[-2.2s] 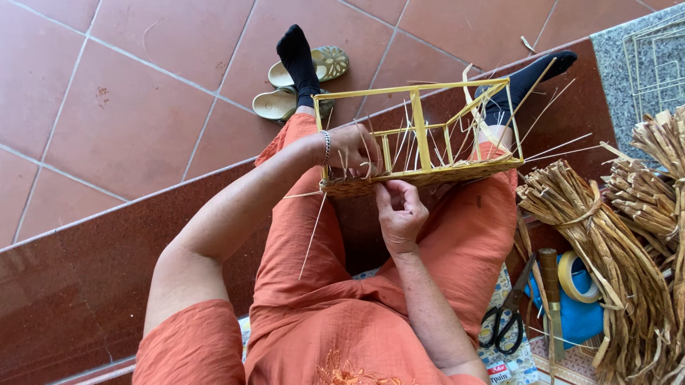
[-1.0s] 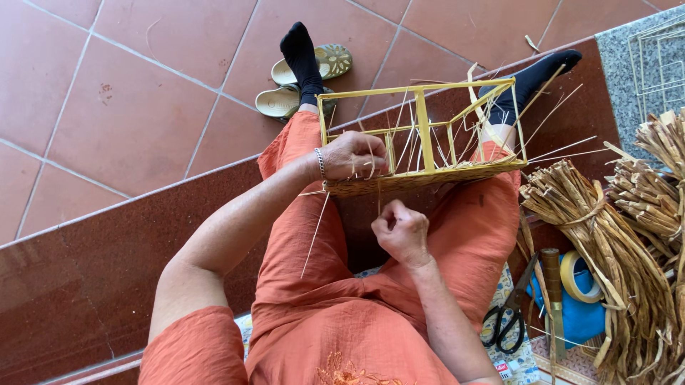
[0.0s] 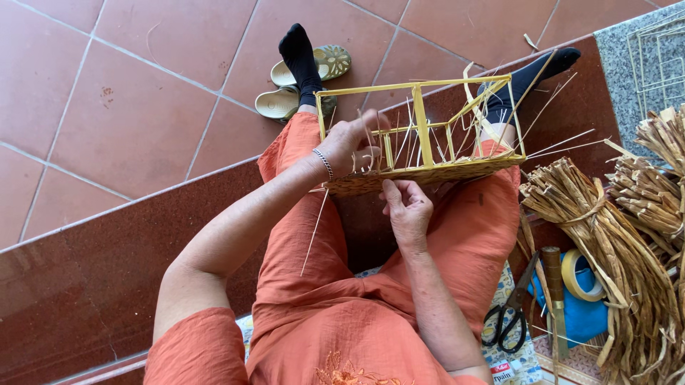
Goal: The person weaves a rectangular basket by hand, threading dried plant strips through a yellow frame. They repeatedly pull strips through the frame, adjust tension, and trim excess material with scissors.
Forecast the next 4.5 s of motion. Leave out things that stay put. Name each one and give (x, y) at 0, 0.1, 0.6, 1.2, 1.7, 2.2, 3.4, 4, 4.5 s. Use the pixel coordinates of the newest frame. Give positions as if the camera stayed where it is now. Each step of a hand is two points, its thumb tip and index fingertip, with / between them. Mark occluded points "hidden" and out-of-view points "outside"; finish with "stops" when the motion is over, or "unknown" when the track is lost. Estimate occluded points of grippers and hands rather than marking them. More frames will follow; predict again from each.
short dried weaving strip: (383, 178) (383, 177) (383, 176) (386, 176) (384, 177) (385, 181) (379, 195) (398, 184) (397, 178)
left hand: (373, 152)/(378, 134) (375, 152)/(380, 146) (375, 160)/(387, 153) (380, 170)/(386, 163) (379, 171)/(383, 166) (382, 171)/(379, 167) (383, 177)/(377, 174) (380, 176)/(380, 172) (383, 152)/(385, 139)
right hand: (386, 183)/(386, 188) (385, 181)/(385, 187) (384, 179)/(387, 189) (385, 180)/(388, 188) (383, 181)/(391, 185) (383, 181)/(392, 181) (383, 205)/(385, 206) (411, 189)/(423, 185) (401, 182)/(404, 179)

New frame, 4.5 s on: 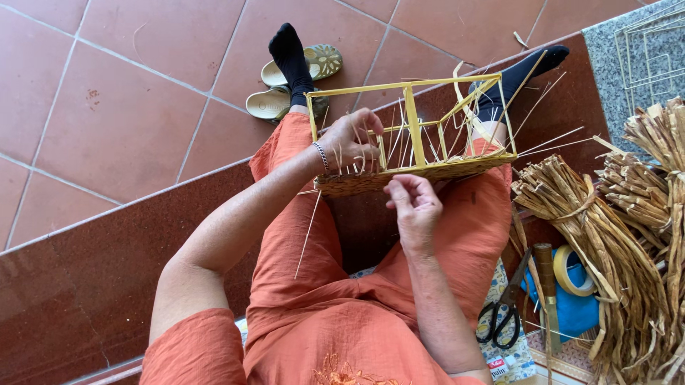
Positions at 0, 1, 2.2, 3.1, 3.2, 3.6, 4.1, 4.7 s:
left hand: (377, 152)/(378, 138) (372, 167)/(380, 164) (372, 170)/(376, 169) (382, 170)/(382, 165) (381, 166)/(379, 164) (383, 166)/(379, 167) (384, 170)/(385, 168) (378, 175)/(382, 173)
right hand: (395, 181)/(398, 178) (383, 176)/(393, 184) (378, 181)/(382, 183) (400, 172)/(394, 173) (402, 174)/(397, 177) (392, 180)/(402, 184) stops

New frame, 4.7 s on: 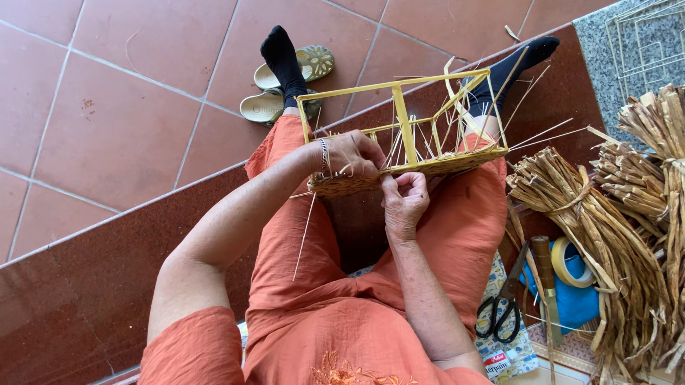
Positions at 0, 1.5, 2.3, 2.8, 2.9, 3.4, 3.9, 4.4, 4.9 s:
yellow-framed woven basket: (404, 138) (401, 137) (377, 131) (363, 156) (365, 156) (344, 150) (351, 150) (347, 151) (354, 153)
thin dried plant strip: (531, 265) (531, 265) (531, 265) (531, 265) (531, 265) (531, 265) (526, 263) (538, 277) (576, 282)
left hand: (373, 174)/(377, 172) (339, 99)/(352, 92) (281, 176)/(282, 170) (232, 176)/(240, 182) (230, 180)/(238, 182) (223, 183)/(229, 184) (224, 177)/(230, 176) (210, 179)/(216, 180) (208, 179)/(214, 181)
right hand: (386, 175)/(399, 183) (411, 183)/(413, 186) (471, 146)/(492, 134) (457, 156)/(476, 143) (457, 161)/(478, 146) (560, 245)/(562, 249) (520, 253)/(519, 257) (531, 257)/(534, 256) (558, 269)/(573, 275)

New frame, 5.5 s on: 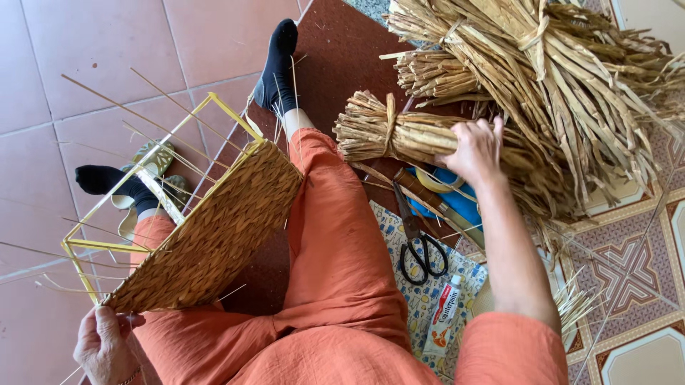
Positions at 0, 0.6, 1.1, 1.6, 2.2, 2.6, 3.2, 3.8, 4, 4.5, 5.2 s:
yellow-framed woven basket: (187, 214) (188, 203) (187, 204) (197, 193) (197, 193) (197, 193) (197, 193) (197, 193) (197, 193) (219, 179) (222, 182)
small tied bundle of dried strips: (447, 142) (451, 165) (452, 151) stops
long dried plant strip: hidden hidden (442, 172) (517, 197) (332, 241) (299, 253) (288, 237) (336, 237) (277, 247) (258, 248) (258, 250)
left hand: (104, 312)/(115, 306) (106, 301)/(117, 296) (103, 299)/(113, 297) (75, 303)/(74, 292) (310, 232)/(321, 229) (258, 272)/(262, 260) (216, 280)/(227, 273) (271, 289)/(271, 285) (231, 280)/(229, 275) (214, 220)/(212, 218) (221, 219)/(230, 213)
right hand: (438, 152)/(455, 138) (419, 200)/(434, 183) (436, 166)/(437, 163) (521, 202)/(521, 203) (335, 251)/(332, 237) (381, 169)/(391, 164) (403, 160)/(402, 161) (398, 139)/(394, 138) (298, 184)/(298, 185) (239, 221)/(247, 221) (233, 220)/(243, 227)

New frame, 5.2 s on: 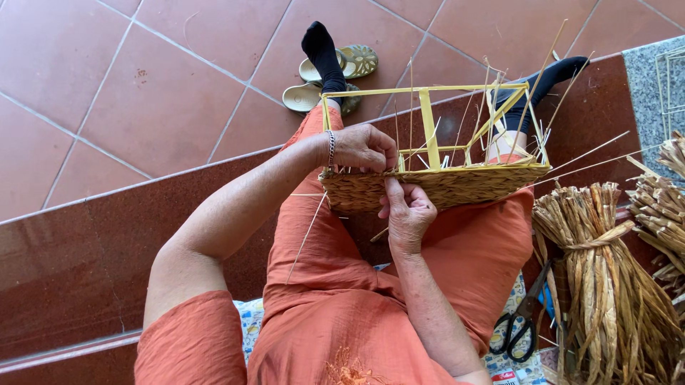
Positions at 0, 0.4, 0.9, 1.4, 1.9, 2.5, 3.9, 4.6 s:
long dried plant strip: (387, 219) (387, 220) (384, 224) (396, 198) (409, 205) (461, 227) (395, 246) (401, 205)
left hand: (380, 168)/(389, 170) (382, 166)/(390, 169) (380, 171)/(389, 171) (381, 152)/(385, 155) (387, 177)/(392, 153) (385, 171)/(383, 164) (388, 175)/(394, 151) (386, 173)/(389, 165)
right hand: (393, 180)/(392, 191) (393, 177)/(388, 187) (392, 181)/(386, 189) (397, 197)/(401, 193) (420, 222)/(426, 209) (526, 286)/(517, 263) (412, 197)/(404, 218) (417, 179)/(422, 175)

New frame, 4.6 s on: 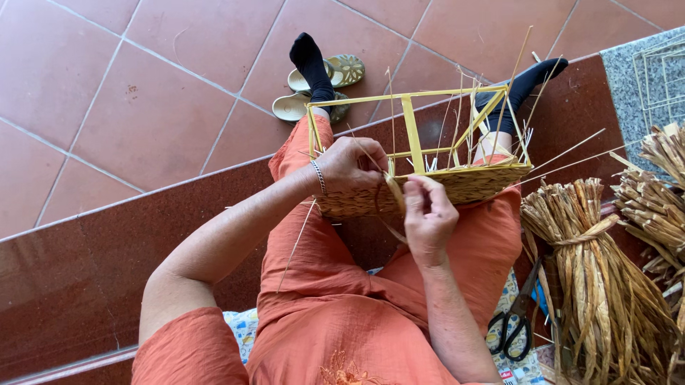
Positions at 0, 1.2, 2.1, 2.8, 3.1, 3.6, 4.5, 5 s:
long dried plant strip: (394, 209) (409, 208) (416, 199) (423, 199) (382, 222) (380, 209) (388, 221) (396, 205)
left hand: (379, 178)/(381, 170) (387, 157)/(383, 147) (386, 175)/(393, 168) (376, 178)/(376, 174) (378, 173)/(388, 157) (381, 178)/(387, 167) (386, 165)/(383, 166) (384, 154)/(390, 135)
right hand: (409, 183)/(414, 178) (386, 183)/(398, 188) (386, 186)/(396, 187) (393, 214)/(400, 218) (391, 267)/(386, 264) (380, 198)/(387, 201) (384, 214)/(387, 209) (398, 206)/(401, 209)

